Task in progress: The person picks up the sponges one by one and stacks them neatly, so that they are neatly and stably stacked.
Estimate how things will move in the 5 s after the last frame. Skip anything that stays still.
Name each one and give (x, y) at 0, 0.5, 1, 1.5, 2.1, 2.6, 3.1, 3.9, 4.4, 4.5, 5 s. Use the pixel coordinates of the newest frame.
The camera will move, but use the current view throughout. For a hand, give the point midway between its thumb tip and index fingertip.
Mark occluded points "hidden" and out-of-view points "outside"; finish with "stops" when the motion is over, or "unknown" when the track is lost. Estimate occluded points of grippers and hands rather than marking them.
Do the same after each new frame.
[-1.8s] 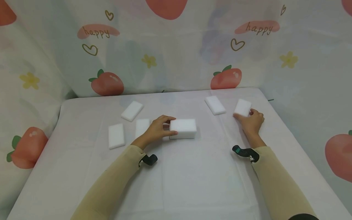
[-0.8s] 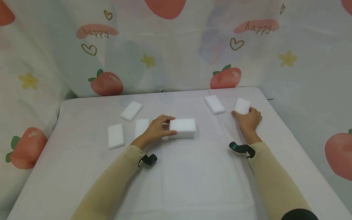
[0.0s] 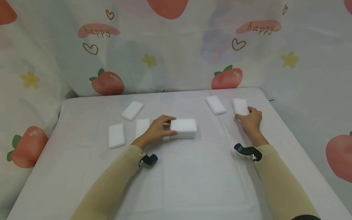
white rectangular sponge: (241, 107) (240, 106) (237, 104) (231, 102) (219, 103) (210, 105) (201, 107) (190, 114) (187, 119) (186, 121) (184, 123)
right hand: (249, 111) (248, 109) (246, 107) (240, 106) (230, 107) (221, 109) (213, 111) (204, 116) (200, 121) (199, 122) (198, 124)

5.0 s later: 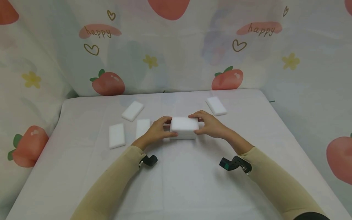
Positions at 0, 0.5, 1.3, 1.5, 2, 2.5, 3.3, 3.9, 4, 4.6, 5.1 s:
right hand: (198, 124) (198, 123) (198, 124) (198, 124) (202, 123) (225, 107) (225, 108) stops

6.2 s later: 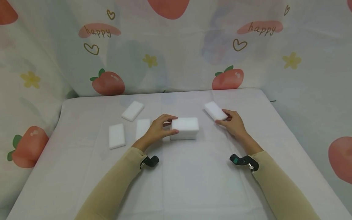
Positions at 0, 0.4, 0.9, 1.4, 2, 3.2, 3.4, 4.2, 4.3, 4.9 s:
white rectangular sponge: (216, 111) (213, 111) (208, 110) (203, 108) (195, 110) (189, 116) (188, 118) (186, 120) stops
right hand: (225, 115) (224, 115) (220, 114) (215, 112) (209, 114) (204, 118) (203, 118) (201, 120) stops

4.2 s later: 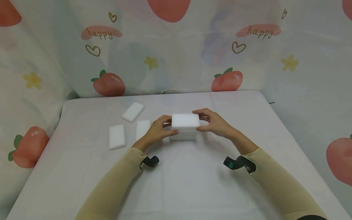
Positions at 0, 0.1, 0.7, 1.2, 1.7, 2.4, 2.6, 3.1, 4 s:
left hand: (184, 126) (184, 126) (183, 125) (180, 124) (153, 124) (121, 134) (121, 135) (124, 137) (123, 138)

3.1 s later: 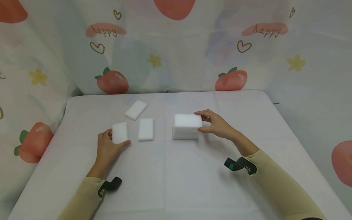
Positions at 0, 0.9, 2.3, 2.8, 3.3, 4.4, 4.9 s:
white rectangular sponge: (120, 133) (120, 133) (124, 135) (123, 133) (124, 130) (136, 123) (142, 117)
left hand: (127, 135) (126, 136) (127, 140) (126, 138) (126, 135) (136, 127) (142, 122)

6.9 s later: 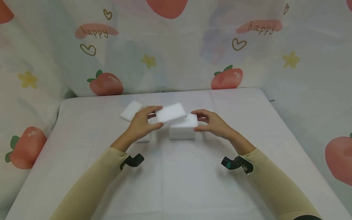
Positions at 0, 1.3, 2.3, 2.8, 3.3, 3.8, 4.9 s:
white rectangular sponge: (171, 114) (184, 118) stops
left hand: (169, 116) (181, 118) (183, 119) (183, 119) (173, 117) (148, 126) (150, 135)

